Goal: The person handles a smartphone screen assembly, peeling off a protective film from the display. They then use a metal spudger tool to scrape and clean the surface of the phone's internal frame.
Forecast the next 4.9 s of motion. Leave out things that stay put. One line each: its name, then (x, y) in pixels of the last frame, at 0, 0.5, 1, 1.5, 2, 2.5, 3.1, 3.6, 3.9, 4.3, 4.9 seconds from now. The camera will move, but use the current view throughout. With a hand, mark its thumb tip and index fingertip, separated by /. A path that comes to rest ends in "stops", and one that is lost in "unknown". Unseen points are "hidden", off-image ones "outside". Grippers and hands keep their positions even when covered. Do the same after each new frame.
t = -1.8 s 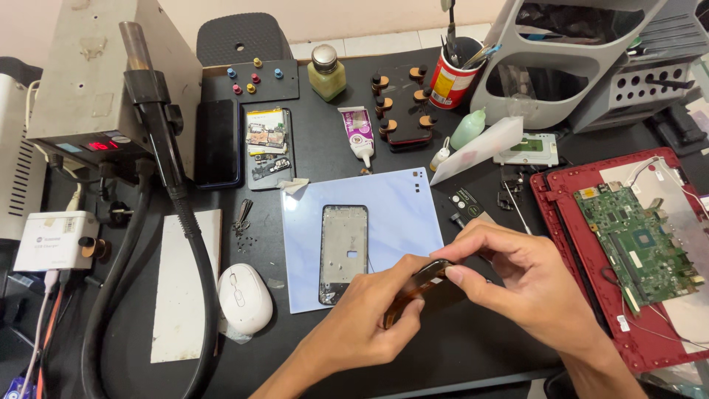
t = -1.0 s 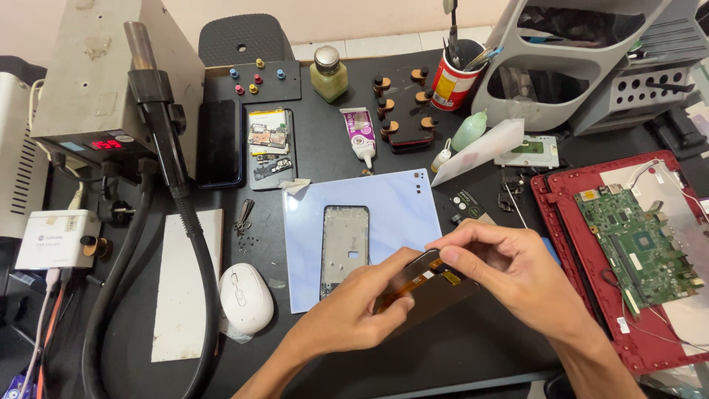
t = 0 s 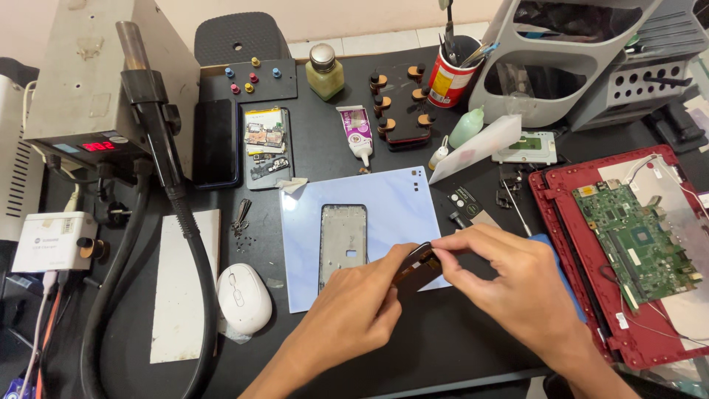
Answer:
phone screen assembly with orange flex cable: (410, 275) (409, 269) (410, 286) (404, 276) (405, 274) (403, 276) (402, 277) (390, 299) (392, 306) (389, 307) (386, 305)
left hand: (392, 301)/(414, 248) (391, 303)/(415, 250) (389, 307)/(422, 262) (386, 295)/(412, 249) (387, 291)/(410, 246) (387, 291)/(412, 244) (387, 292)/(411, 245) (380, 308)/(412, 258) (380, 314)/(416, 282) (370, 319)/(417, 283) (367, 317)/(414, 280)
right hand: (445, 262)/(442, 242) (426, 262)/(441, 253) (447, 262)/(442, 247) (430, 246)/(425, 243) (428, 247)/(424, 243) (429, 247)/(423, 242) (430, 245)/(425, 241) (429, 256)/(421, 261) (439, 280)/(428, 277) (435, 290)/(430, 288) (430, 285)/(426, 285)

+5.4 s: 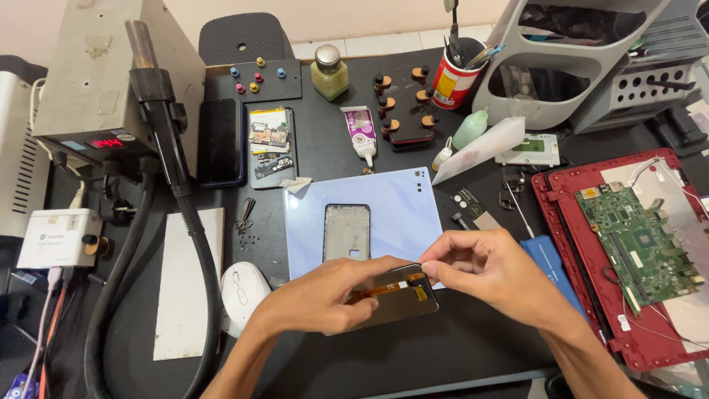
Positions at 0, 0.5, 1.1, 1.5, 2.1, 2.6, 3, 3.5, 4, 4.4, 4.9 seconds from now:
phone screen assembly with orange flex cable: (387, 297) (387, 301) (383, 302) (382, 305) (387, 297) (386, 297) (394, 295) (387, 266) (361, 240) (374, 262) (379, 259)
left hand: (370, 309)/(410, 269) (372, 310)/(413, 271) (366, 313)/(414, 276) (362, 318)/(414, 281) (374, 306)/(410, 253) (376, 305)/(418, 254) (386, 304)/(418, 258) (366, 279)/(382, 247) (364, 226)/(362, 191) (379, 248)/(380, 203) (390, 250)/(384, 203)
right hand: (430, 269)/(425, 272) (434, 274)/(424, 273) (430, 280)/(424, 281) (424, 289)/(432, 289) (418, 266)/(435, 254) (436, 258)/(445, 254) (439, 243)/(443, 252) (440, 232)/(430, 228) (404, 291)/(406, 286) (413, 276)/(406, 269) (419, 264)/(411, 268)

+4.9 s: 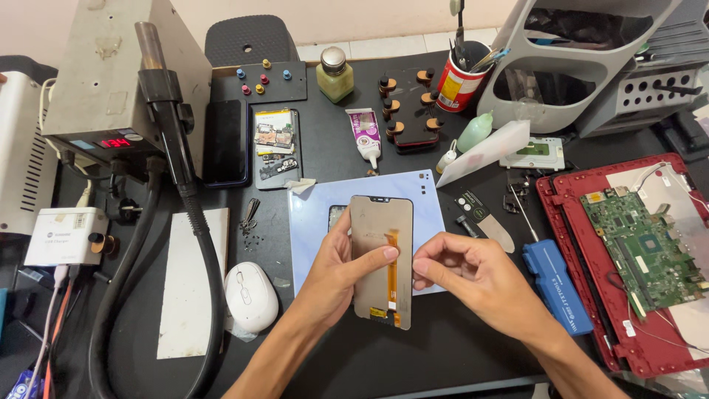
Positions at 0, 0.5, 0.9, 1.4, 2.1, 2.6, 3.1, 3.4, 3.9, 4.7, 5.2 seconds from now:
phone screen assembly with orange flex cable: (382, 262) (374, 255) (379, 257) (382, 258) (384, 259) (390, 259) (388, 256) (395, 260) (410, 261) (413, 259) (407, 257)
left hand: (394, 254)/(388, 206) (383, 244)/(378, 205) (389, 248)/(380, 206) (397, 256)/(389, 214) (399, 258)/(391, 216) (407, 257)/(396, 223) (403, 253)/(390, 224) (410, 259)/(400, 233) (418, 271)/(415, 251) (394, 278)/(404, 259) (405, 276)/(399, 255)
right hand: (422, 267)/(414, 272) (434, 242)/(444, 243) (420, 275)/(413, 270) (423, 272)/(418, 267) (421, 272)/(420, 271) (424, 273)/(433, 269) (424, 268)/(438, 258) (458, 224)/(462, 242) (469, 222)/(468, 211) (443, 265)/(447, 249) (433, 253)/(447, 246)

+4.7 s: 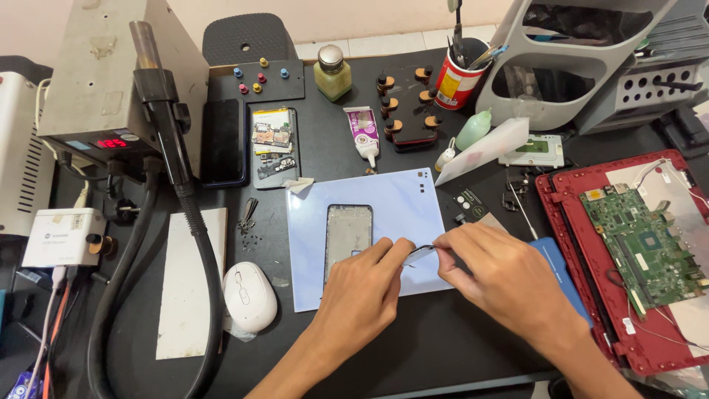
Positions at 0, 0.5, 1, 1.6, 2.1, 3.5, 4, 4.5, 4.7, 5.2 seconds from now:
phone screen assembly with orange flex cable: (412, 256) (406, 254) (405, 276) (397, 281) (395, 285) (386, 270) (383, 263) (377, 254) (375, 252) (373, 247)
left hand: (393, 276)/(404, 257) (404, 273)/(398, 252) (416, 279)/(418, 244) (410, 279)/(415, 229) (405, 273)/(413, 230) (390, 251)/(392, 220) (385, 245)/(386, 214) (375, 236)/(377, 207) (374, 236)/(373, 205) (383, 240)/(371, 200)
right hand: (443, 263)/(446, 247) (433, 251)/(446, 243) (447, 235)/(457, 233) (465, 219)/(471, 234) (450, 215)/(453, 202) (420, 275)/(417, 277) (418, 284)/(417, 289) (414, 298)/(416, 303) (414, 297)/(416, 302) (415, 292)/(425, 296)

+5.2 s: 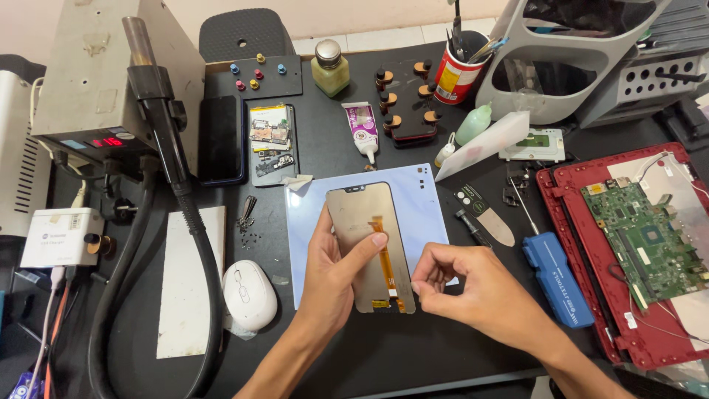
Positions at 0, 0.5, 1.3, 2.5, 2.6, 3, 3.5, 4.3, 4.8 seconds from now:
phone screen assembly with orange flex cable: (371, 247) (366, 243) (364, 242) (422, 202) (427, 195) (416, 207) (355, 179) (280, 142) (276, 145)
black and grey phone internal frame: (340, 235) (340, 235) (340, 235) (340, 235) (355, 250) (345, 251) (277, 297) (224, 255) (249, 254)
left hand: (380, 239)/(368, 199) (383, 237)/(366, 213) (369, 229)/(358, 196) (362, 242)/(361, 197) (364, 238)/(342, 194) (371, 253)/(336, 200) (326, 269)/(299, 221) (308, 260)/(272, 223) (331, 262)/(297, 222)
right hand: (414, 292)/(423, 295) (401, 288)/(413, 281) (430, 254)/(437, 266) (419, 246)/(443, 183) (421, 240)/(447, 180) (414, 245)/(436, 186) (352, 212)/(374, 163) (262, 168)/(278, 139) (397, 88)/(407, 68)

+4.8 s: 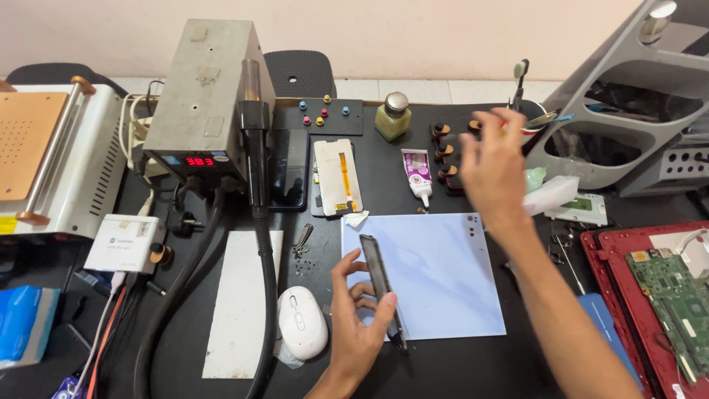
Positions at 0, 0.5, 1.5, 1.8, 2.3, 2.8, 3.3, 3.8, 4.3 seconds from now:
black and grey phone internal frame: (382, 288) (392, 290) (416, 287) (419, 290) (433, 309) (442, 321) (434, 303) (434, 305) (424, 289)
metal spudger tool: hidden hidden (600, 168) (573, 249) (501, 337) (508, 311) (517, 348) hidden hidden
left hand: (392, 296)/(358, 252) (408, 303)/(375, 253) (426, 319)/(395, 265) (427, 320)/(396, 268) (438, 341)/(412, 285) (446, 355)/(430, 300) (450, 354)/(399, 259) (465, 331)/(445, 267) (455, 315)/(426, 254)
right hand: (467, 137)/(478, 120) (505, 123)/(512, 109) (618, 186)/(648, 158) (601, 225)/(618, 195) (490, 314)/(471, 315) (485, 315)/(478, 310) (489, 294)/(488, 303) (509, 284)/(512, 270) (506, 275)/(492, 238)

